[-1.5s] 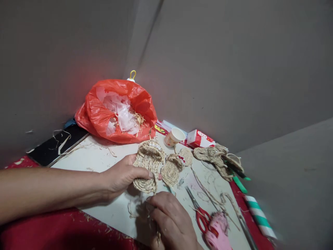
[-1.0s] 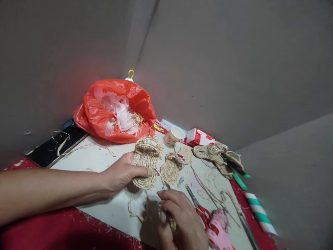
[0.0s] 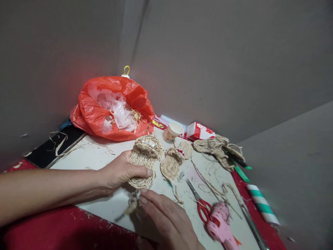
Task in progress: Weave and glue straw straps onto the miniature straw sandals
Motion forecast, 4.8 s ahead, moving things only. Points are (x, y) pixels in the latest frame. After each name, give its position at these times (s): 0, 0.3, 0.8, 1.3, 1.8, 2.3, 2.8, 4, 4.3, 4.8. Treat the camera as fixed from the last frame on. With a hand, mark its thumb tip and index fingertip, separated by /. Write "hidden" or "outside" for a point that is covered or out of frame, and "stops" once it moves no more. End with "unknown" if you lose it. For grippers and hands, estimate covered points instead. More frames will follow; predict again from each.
miniature straw sandal with white beads: (144, 161) (145, 162) (146, 162) (147, 162) (148, 165) (148, 167) (148, 169) (145, 164) (146, 163) (148, 159)
braided straw strap: (132, 205) (132, 199) (137, 198) (148, 204) (149, 208) (155, 214) (153, 217) (136, 197) (136, 195) (141, 187)
left hand: (155, 175)/(154, 164) (154, 177)/(156, 163) (159, 177)/(155, 169) (158, 171)/(156, 163) (159, 172)/(159, 163) (159, 174)/(159, 166) (160, 177)/(159, 175) (156, 168)/(154, 169) (158, 169)/(155, 171) (160, 169)/(158, 169)
right hand: (145, 229)/(142, 202) (169, 200)/(167, 188) (155, 179)/(153, 187) (157, 180)/(157, 182) (157, 180)/(157, 181) (157, 181)/(156, 179) (156, 185)/(154, 184) (157, 181)/(152, 178) (158, 180)/(154, 176) (158, 178)/(155, 176)

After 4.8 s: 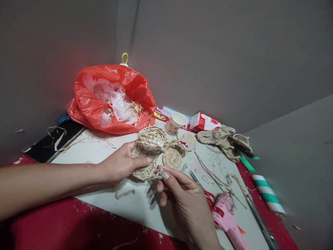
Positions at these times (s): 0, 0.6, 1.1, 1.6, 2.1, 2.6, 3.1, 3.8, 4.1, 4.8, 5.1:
miniature straw sandal with white beads: (148, 152) (150, 158) (152, 159) (151, 160) (151, 160) (188, 150) (184, 150) (178, 153) (176, 153) (170, 155) (169, 155)
braided straw strap: (142, 181) (136, 188) (140, 198) (138, 198) (139, 193) (171, 175) (172, 175) (161, 178) (156, 178) (151, 175) (150, 175)
left hand: (161, 162)/(159, 161) (161, 166)/(160, 170) (164, 170)/(164, 174) (160, 169)/(161, 166) (163, 170)/(162, 169) (159, 176)/(157, 164) (154, 186)/(174, 183) (160, 164)/(153, 152) (158, 157)/(149, 153) (152, 151)/(145, 147) (152, 149)/(143, 144)
right hand: (160, 171)/(156, 168) (156, 173)/(152, 171) (156, 173)/(152, 172) (155, 174)/(152, 175) (157, 170)/(154, 174) (194, 159)/(185, 166) (192, 160)/(181, 167) (178, 163)/(172, 170) (176, 165)/(169, 169) (171, 168)/(166, 169) (170, 167)/(165, 170)

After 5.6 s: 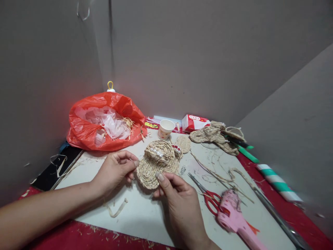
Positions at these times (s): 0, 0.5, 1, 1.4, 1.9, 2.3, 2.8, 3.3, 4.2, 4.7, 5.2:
miniature straw sandal with white beads: (156, 164) (159, 163) (160, 162) (160, 162) (159, 163) (159, 163) (158, 163) (157, 164) (154, 166) (150, 157) (149, 156)
braided straw strap: (143, 185) (146, 184) (148, 181) (147, 183) (147, 183) (145, 183) (144, 184) (143, 186) (143, 187) (145, 177) (145, 177)
left hand: (141, 163)/(138, 163) (140, 171)/(146, 166) (139, 168)/(145, 166) (140, 168)/(142, 166) (141, 170)/(142, 165) (138, 167)/(141, 162) (141, 165)/(137, 160) (140, 165)/(137, 157) (141, 166)/(142, 165) (139, 162)/(137, 161) (139, 161)/(137, 161)
right hand: (157, 174)/(156, 177) (161, 170)/(160, 176) (164, 171)/(162, 178) (162, 171)/(160, 178) (161, 173)/(161, 179) (160, 173)/(159, 180) (160, 172)/(160, 178) (159, 172)/(158, 179) (158, 172)/(158, 180) (165, 168)/(165, 162) (161, 180)/(157, 172)

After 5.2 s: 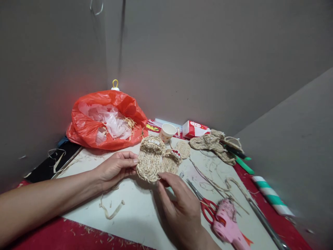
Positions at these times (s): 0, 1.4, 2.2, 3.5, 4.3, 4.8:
miniature straw sandal with white beads: (151, 159) (151, 164) (149, 169) (147, 171) (150, 171) (154, 178)
braided straw strap: (146, 180) (145, 186) (144, 189) (144, 193) (144, 194) (144, 202)
left hand: (141, 162)/(139, 162) (143, 166)/(140, 165) (141, 167)/(139, 166) (140, 168)/(138, 169) (142, 166)/(142, 171) (146, 171)/(142, 176)
right hand: (161, 184)/(158, 176) (160, 186)/(157, 181) (159, 188)/(158, 187) (160, 194)/(157, 186) (154, 184)/(154, 179) (155, 188)/(157, 195)

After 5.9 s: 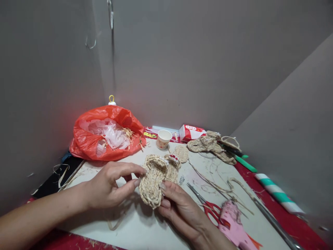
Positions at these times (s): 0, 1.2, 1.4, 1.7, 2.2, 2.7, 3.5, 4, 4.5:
miniature straw sandal with white beads: (153, 180) (155, 178) (156, 177) (156, 178) (156, 178) (155, 178) (154, 179) (154, 179) (154, 173)
braided straw strap: (149, 204) (151, 202) (151, 202) (147, 204) (146, 205) (146, 204) (146, 206) (142, 205) (139, 201)
left hand: (139, 180)/(150, 174) (142, 190)/(146, 179) (142, 190)/(148, 178) (141, 184)/(147, 178) (138, 180)/(144, 177) (136, 186)/(145, 181) (137, 186)/(146, 182) (137, 183)/(142, 180) (133, 181)/(141, 179)
right hand: (159, 185)/(163, 196) (161, 182)/(162, 193) (161, 181)/(162, 193) (160, 187)/(161, 194) (158, 191)/(157, 191) (157, 185)/(157, 191) (155, 187)/(156, 193) (156, 189)/(155, 190) (154, 189)/(155, 190)

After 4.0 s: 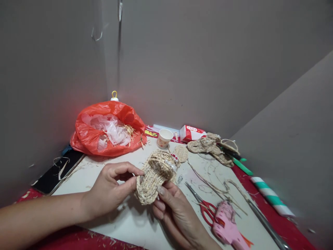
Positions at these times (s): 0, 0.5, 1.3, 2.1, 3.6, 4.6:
miniature straw sandal with white beads: (156, 176) (156, 170) (157, 174) (156, 173) (156, 182) (150, 182)
braided straw strap: (143, 201) (140, 196) (143, 201) (142, 198) (139, 195) (132, 190)
left hand: (139, 178)/(144, 177) (134, 177)/(143, 175) (136, 180)/(145, 179) (138, 179)/(144, 176) (138, 182)/(145, 166) (142, 177)/(145, 173)
right hand: (157, 186)/(155, 186) (156, 185)/(155, 187) (153, 189)/(153, 190) (155, 189)/(157, 189) (145, 199)/(148, 196) (146, 194)/(143, 201)

